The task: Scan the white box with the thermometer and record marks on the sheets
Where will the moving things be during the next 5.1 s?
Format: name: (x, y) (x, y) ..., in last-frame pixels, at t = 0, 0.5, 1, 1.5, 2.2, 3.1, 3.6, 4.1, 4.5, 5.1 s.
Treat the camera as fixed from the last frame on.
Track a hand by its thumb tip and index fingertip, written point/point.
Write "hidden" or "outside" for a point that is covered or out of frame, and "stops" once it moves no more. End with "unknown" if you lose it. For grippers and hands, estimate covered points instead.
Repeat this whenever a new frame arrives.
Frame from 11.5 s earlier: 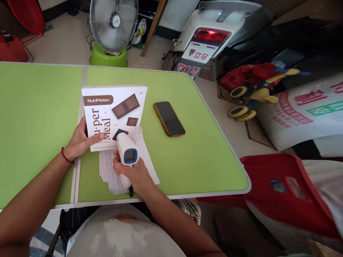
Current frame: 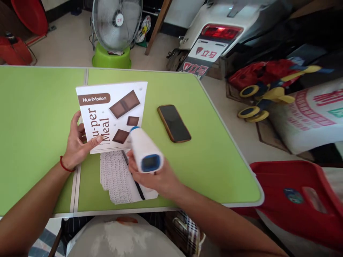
white NutriMotion box: (111, 117) (114, 119) (114, 119) (114, 119) (114, 119) (98, 104) (93, 101) (84, 104) (86, 103) (87, 101)
white and blue infrared thermometer: (145, 153) (131, 156) (131, 156) (131, 156) (130, 156) (143, 148) (149, 140) (153, 143) stops
black pen: (136, 181) (136, 181) (136, 181) (136, 181) (136, 181) (136, 181) (136, 181) (136, 181) (139, 167) (153, 163)
left hand: (103, 138)/(85, 113) (105, 140)/(93, 118) (105, 140)/(94, 117) (106, 140)/(96, 117) (107, 141)/(99, 121) (97, 134)/(82, 113) (93, 132)/(77, 111) (90, 136)/(76, 112) (90, 139)/(80, 118) (94, 140)/(83, 121)
right hand: (128, 174)/(133, 164) (118, 171)/(116, 162) (116, 170)/(119, 168) (116, 171)/(120, 169) (115, 170)/(119, 166) (143, 158)/(143, 153) (151, 146)/(151, 135) (135, 160)/(127, 154) (137, 156)/(129, 154) (133, 155)/(129, 153)

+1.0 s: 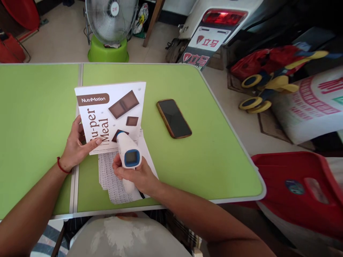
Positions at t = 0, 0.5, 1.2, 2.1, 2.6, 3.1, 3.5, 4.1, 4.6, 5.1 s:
white NutriMotion box: (110, 118) (111, 118) (110, 117) (93, 102) (87, 100) (79, 103) (80, 101) (81, 100) stops
white and blue infrared thermometer: (129, 156) (128, 156) (128, 156) (141, 145) (148, 138) (151, 140) stops
black pen: (141, 194) (141, 194) (141, 194) (141, 194) (141, 194) (141, 194) (138, 166) (152, 163) (157, 160) (154, 162)
left hand: (102, 140)/(89, 116) (103, 140)/(92, 116) (104, 141)/(95, 120) (93, 134)/(76, 112) (90, 132)/(71, 111) (87, 136)/(71, 112) (87, 139)/(76, 117) (91, 139)/(79, 121) (92, 139)/(81, 120) (94, 140)/(82, 119)
right hand: (114, 170)/(118, 168) (114, 171)/(119, 169) (114, 171)/(117, 166) (142, 156)/(143, 151) (150, 143)/(149, 132) (134, 158)/(126, 153) (136, 154)/(128, 153) (132, 154)/(128, 152) (133, 156)/(133, 156) (131, 159)/(132, 162)

